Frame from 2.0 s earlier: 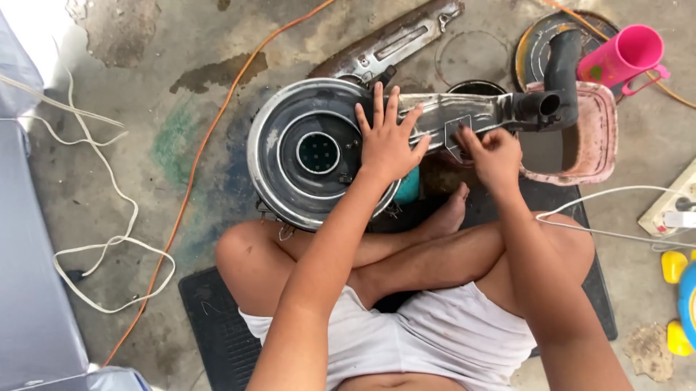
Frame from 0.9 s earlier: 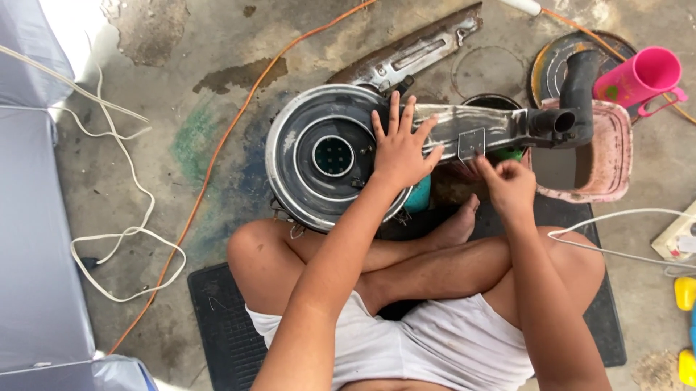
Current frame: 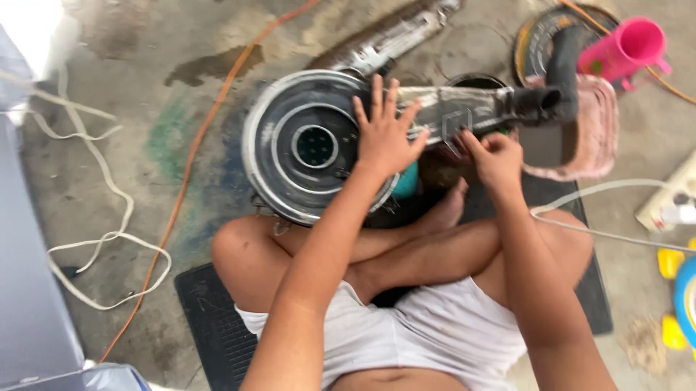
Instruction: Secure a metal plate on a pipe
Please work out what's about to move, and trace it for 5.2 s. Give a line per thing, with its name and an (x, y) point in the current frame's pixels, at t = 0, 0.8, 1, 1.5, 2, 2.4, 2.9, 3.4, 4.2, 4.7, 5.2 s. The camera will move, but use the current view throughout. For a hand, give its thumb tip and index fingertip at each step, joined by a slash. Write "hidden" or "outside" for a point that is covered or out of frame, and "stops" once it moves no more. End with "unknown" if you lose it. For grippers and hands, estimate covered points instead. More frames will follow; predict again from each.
right hand: (465, 136)/(479, 152) (467, 143)/(485, 165) (464, 132)/(482, 153) (468, 143)/(485, 166) (468, 122)/(487, 146) (457, 136)/(479, 156) (455, 139)/(477, 160) (456, 138)/(478, 161) (461, 127)/(477, 150) (467, 142)/(481, 167) (461, 131)/(476, 154)

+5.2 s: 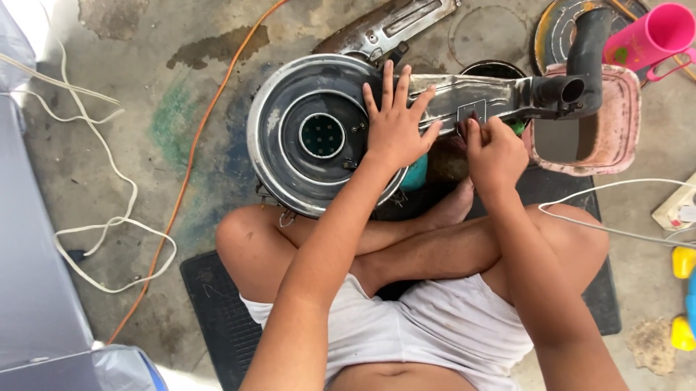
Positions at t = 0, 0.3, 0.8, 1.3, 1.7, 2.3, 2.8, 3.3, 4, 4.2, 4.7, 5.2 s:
small dark piece of sandpaper: (469, 119) (468, 119) (475, 134) (471, 128) (473, 140) (473, 141) (471, 137) (471, 129) (468, 137) (469, 127) (470, 137) (473, 125)
right hand: (475, 122)/(490, 147) (473, 121)/(487, 146) (478, 138)/(494, 164) (473, 132)/(489, 155) (474, 144)/(496, 169) (474, 143)/(497, 167) (475, 140)/(498, 164) (472, 136)/(488, 154) (469, 145)/(486, 162) (470, 133)/(485, 151) (471, 145)/(488, 163) (476, 130)/(492, 149)

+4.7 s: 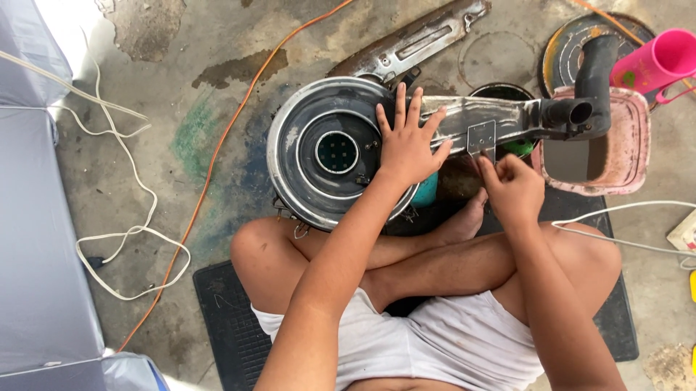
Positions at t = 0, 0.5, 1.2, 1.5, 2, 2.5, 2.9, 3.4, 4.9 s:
right hand: (481, 163)/(498, 181) (486, 149)/(502, 167) (487, 148)/(500, 166) (488, 147)/(501, 166) (485, 157)/(500, 175) (486, 153)/(498, 172) (485, 160)/(505, 185) (484, 157)/(504, 181) (486, 164)/(502, 181)

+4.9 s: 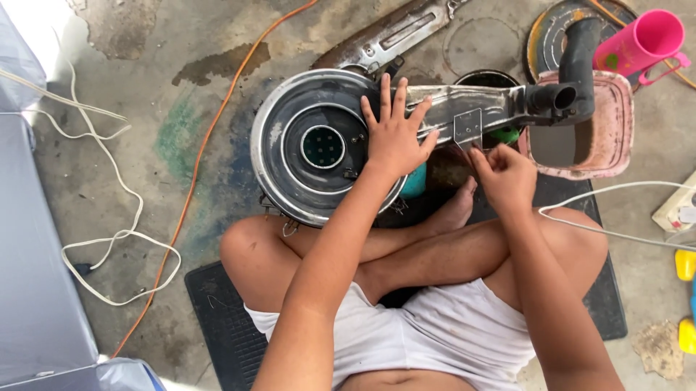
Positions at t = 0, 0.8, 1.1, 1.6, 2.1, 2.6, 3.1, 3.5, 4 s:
small dark piece of sandpaper: (472, 148) (470, 139) (468, 140) (465, 136) (464, 132) (459, 144) (466, 138) (460, 132) (460, 130)
left hand: (437, 134)/(428, 101) (436, 132)/(428, 102) (387, 81)/(401, 54) (327, 72)/(371, 54) (350, 112)/(350, 97) (406, 149)/(398, 101) (423, 147)/(407, 93) (419, 139)/(404, 84) (418, 140)/(404, 87)
right hand: (475, 154)/(490, 170) (472, 144)/(484, 161) (469, 144)/(489, 167) (465, 140)/(487, 163) (465, 140)/(481, 156) (460, 152)/(476, 167) (467, 144)/(481, 163) (463, 138)/(477, 158) (460, 133)/(483, 155)

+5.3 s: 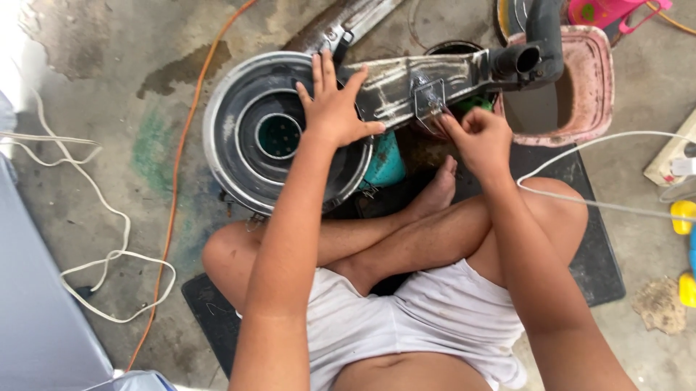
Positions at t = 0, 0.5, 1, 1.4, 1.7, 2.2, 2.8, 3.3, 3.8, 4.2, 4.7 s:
right hand: (445, 116)/(468, 136) (446, 113)/(469, 135) (443, 112)/(461, 128) (448, 120)/(464, 135) (446, 116)/(463, 131) (444, 117)/(468, 141) (443, 117)/(466, 140) (444, 121)/(466, 144) (443, 113)/(463, 135) (446, 119)/(467, 140) (441, 115)/(451, 135)

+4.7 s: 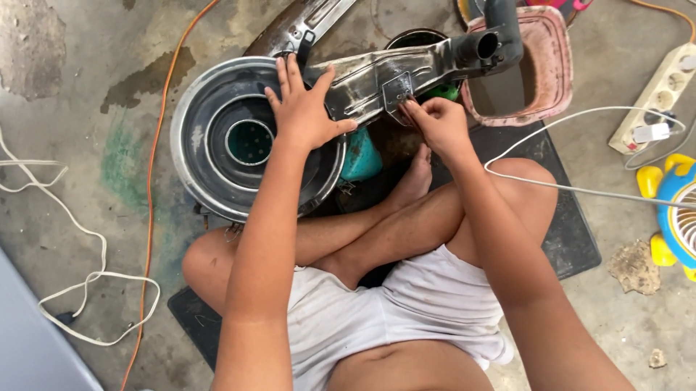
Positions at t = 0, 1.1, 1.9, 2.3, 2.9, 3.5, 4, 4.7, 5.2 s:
left hand: (357, 125)/(331, 68) (361, 130)/(335, 75) (364, 124)/(335, 75) (371, 116)/(324, 62) (382, 113)/(328, 61) (384, 110)/(328, 60) (383, 115)/(330, 61) stops
right hand: (409, 102)/(421, 121) (413, 109)/(415, 125) (411, 104)/(432, 127) (405, 105)/(411, 117) (401, 107)/(408, 128) (405, 114)/(412, 134) (408, 108)/(409, 124) (412, 103)/(413, 119) (406, 112)/(408, 128)

